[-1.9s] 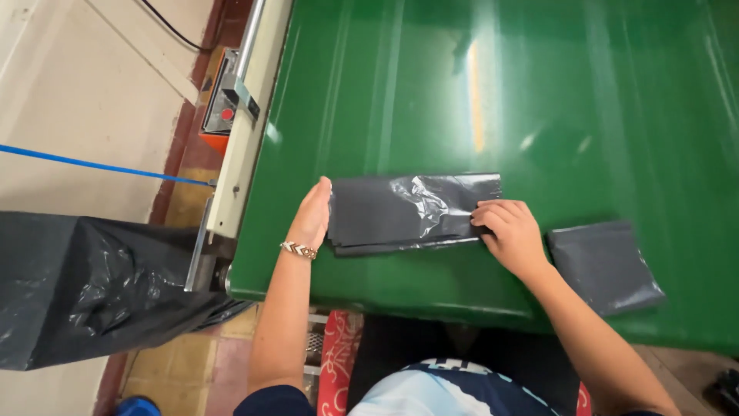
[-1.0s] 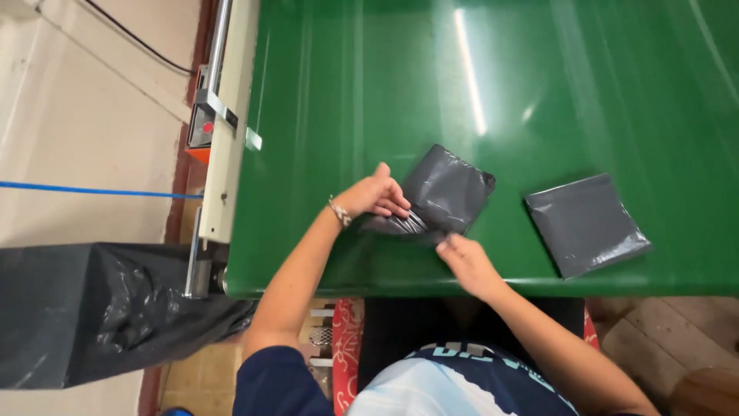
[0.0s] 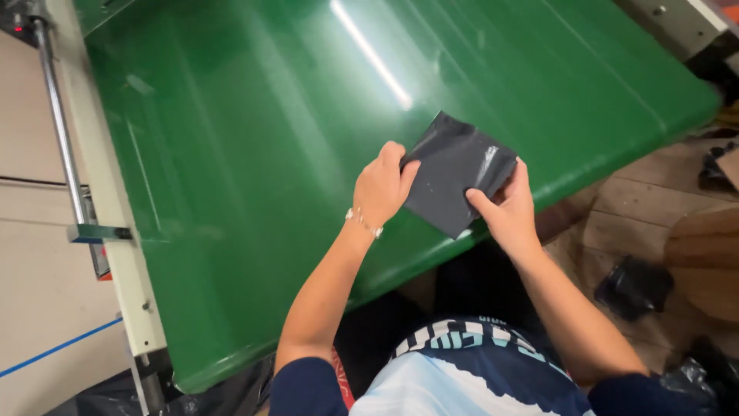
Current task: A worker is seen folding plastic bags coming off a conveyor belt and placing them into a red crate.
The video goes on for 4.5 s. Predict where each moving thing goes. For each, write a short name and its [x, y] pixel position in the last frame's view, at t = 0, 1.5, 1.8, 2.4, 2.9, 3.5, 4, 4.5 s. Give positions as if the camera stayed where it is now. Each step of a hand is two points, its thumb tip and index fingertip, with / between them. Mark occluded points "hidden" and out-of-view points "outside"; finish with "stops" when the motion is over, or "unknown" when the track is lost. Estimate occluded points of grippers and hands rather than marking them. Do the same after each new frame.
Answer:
black plastic bag: [457, 176] outside outside outside outside outside hidden hidden
left hand: [417, 168]/[399, 161] [475, 298]/[481, 288] [431, 300]/[434, 295] [423, 309]/[423, 301] [420, 308]/[420, 300] [438, 319]/[442, 317] [440, 308]/[446, 309] [376, 158]/[377, 162]
right hand: [468, 195]/[497, 157] outside outside outside outside [636, 287]/[630, 283] [490, 213]/[484, 214] [547, 177]/[545, 164]

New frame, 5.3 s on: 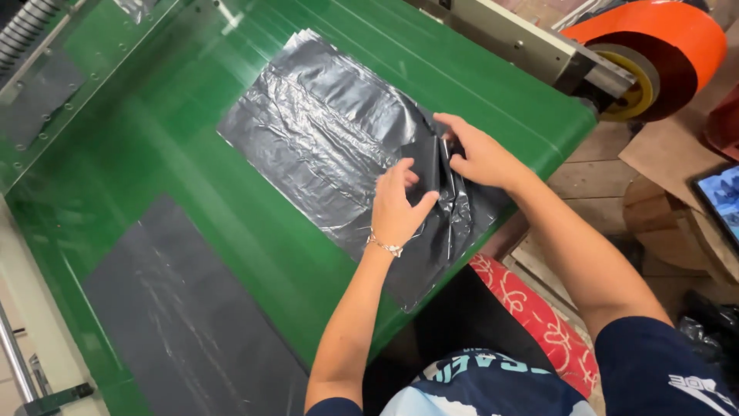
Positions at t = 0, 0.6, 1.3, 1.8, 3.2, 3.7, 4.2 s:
black plastic bag: [360, 162] [361, 162] [361, 164] [353, 174] [359, 177] [356, 174] [353, 211]
left hand: [433, 193]/[408, 161] [421, 183]/[408, 185] [422, 172]/[392, 150] [458, 210]/[424, 166] [280, 170]/[275, 170] [337, 195]/[325, 184] [330, 251]/[313, 226]
right hand: [454, 160]/[437, 116] [452, 161]/[452, 140] [490, 134]/[505, 144] [467, 171]/[486, 155] [387, 108]/[393, 94] [362, 110]/[363, 93] [423, 186]/[415, 189]

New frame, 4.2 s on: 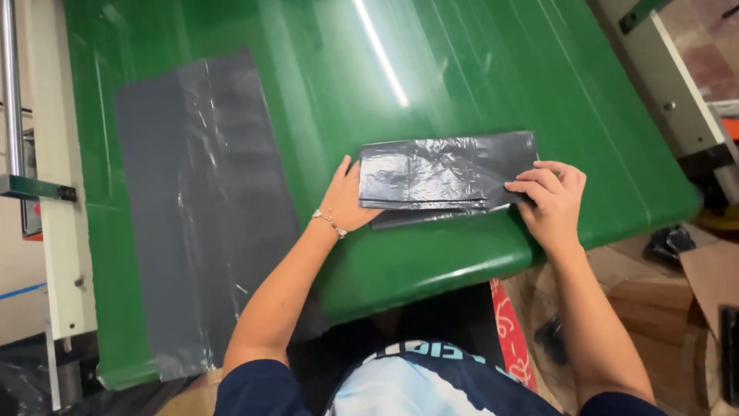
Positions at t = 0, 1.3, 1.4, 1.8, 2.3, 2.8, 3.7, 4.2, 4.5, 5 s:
black plastic bag: [448, 177] [484, 194] [483, 192] [493, 194] stops
black plastic bag: [208, 214] [208, 214] [208, 214] [208, 214] [219, 217] [211, 210] [214, 214] [229, 245] [248, 224] [285, 181]
left hand: [391, 201]/[387, 169] [448, 173]/[452, 197] [449, 153]/[451, 172] [455, 184]/[436, 174] [268, 341]/[249, 317] [169, 338]/[167, 328] [162, 347]/[165, 333] [169, 406]/[178, 383] [139, 310]/[141, 303] [177, 165]/[163, 159]
right hand: [516, 190]/[511, 189] [479, 244]/[473, 236] [501, 227]/[495, 225] [516, 237]/[530, 221] [328, 335]/[283, 306] [287, 351]/[243, 306] [295, 272]/[260, 265] [347, 298]/[320, 303] [345, 233]/[336, 227] [319, 139]/[324, 125]

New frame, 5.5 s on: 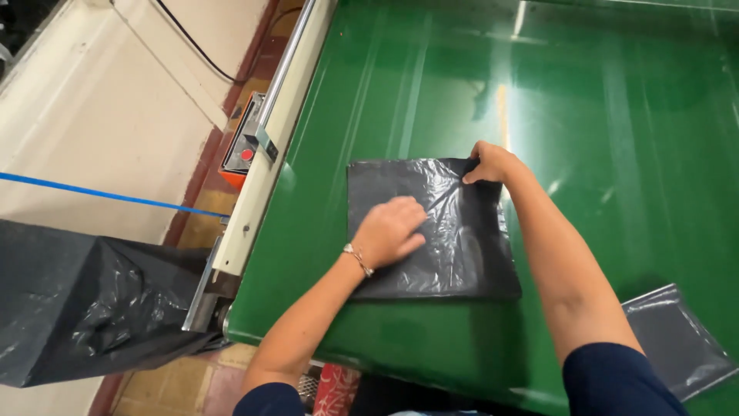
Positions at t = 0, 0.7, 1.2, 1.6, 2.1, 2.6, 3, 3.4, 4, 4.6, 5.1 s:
black plastic bag: [432, 229] [426, 256] [440, 261] [447, 264] [440, 259] [577, 314] [642, 331] [639, 341] outside outside outside
left hand: [421, 236]/[421, 213] [339, 281]/[347, 248] [389, 324]/[380, 319] [418, 224]/[429, 257] [443, 247]/[423, 242] [590, 314]/[564, 297] [668, 314]/[639, 297] [658, 326]/[653, 305] outside outside outside
right hand: [466, 183]/[475, 159] [488, 289]/[485, 282] [426, 335]/[417, 303] [470, 312]/[461, 312] [483, 298]/[479, 283] [636, 365]/[683, 358] [696, 378]/outside [702, 377]/outside outside outside outside

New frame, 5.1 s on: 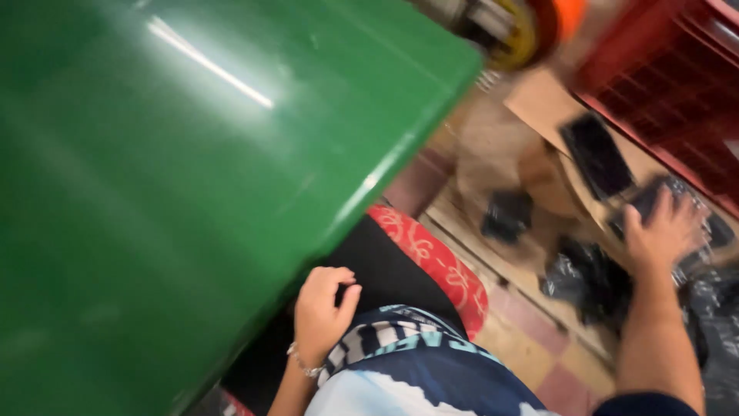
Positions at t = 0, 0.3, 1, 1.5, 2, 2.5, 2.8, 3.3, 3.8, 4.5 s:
black plastic bag: hidden hidden outside outside [232, 116] [222, 115] [186, 181] [271, 157] [270, 148] [250, 186]
left hand: [354, 285]/[353, 281] [327, 302]/[326, 302] [265, 323]/[262, 327] [300, 280]/[284, 269] [325, 258]/[297, 228] [262, 241]/[272, 247] [234, 338]/[226, 340] [152, 140]/[144, 162] [159, 142]/[119, 130] [233, 222]/[211, 193]
right hand: [629, 209]/[665, 188] [611, 164]/[615, 153] [296, 154]/[289, 142] [327, 77]/[343, 43] [371, 122]/[402, 104] [360, 88]/[355, 58] [407, 171]/[387, 161] [294, 81]/[307, 76] [268, 73]/[269, 37] [326, 137]/[307, 134]

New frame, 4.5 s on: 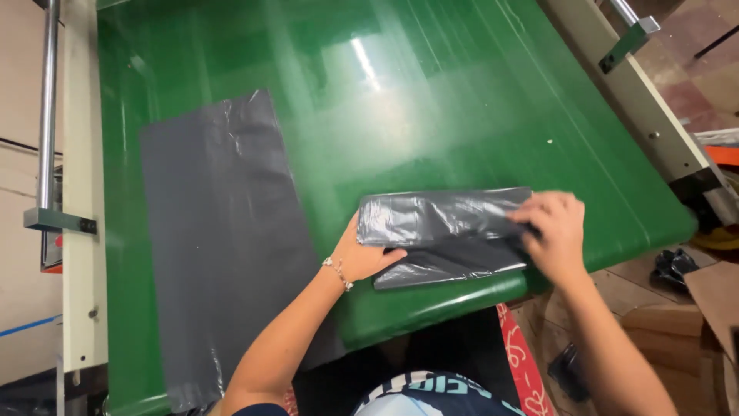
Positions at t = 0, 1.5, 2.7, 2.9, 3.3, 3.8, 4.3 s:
black plastic bag: [448, 235] [456, 241] [465, 234] stops
black plastic bag: [229, 248] [229, 248] [229, 248] [241, 240] [252, 227] [244, 245] [261, 240]
left hand: [406, 251]/[400, 218] [406, 292]/[403, 271] [395, 314]/[377, 278] [322, 380]/[307, 326] [199, 365]/[194, 355] [194, 390]/[192, 374] [131, 291]/[128, 294]
right hand: [523, 229]/[514, 219] [452, 267]/[459, 227] [458, 318]/[462, 305] [365, 359]/[341, 330] [316, 360]/[274, 320] [315, 345]/[299, 333] [306, 209]/[310, 210]

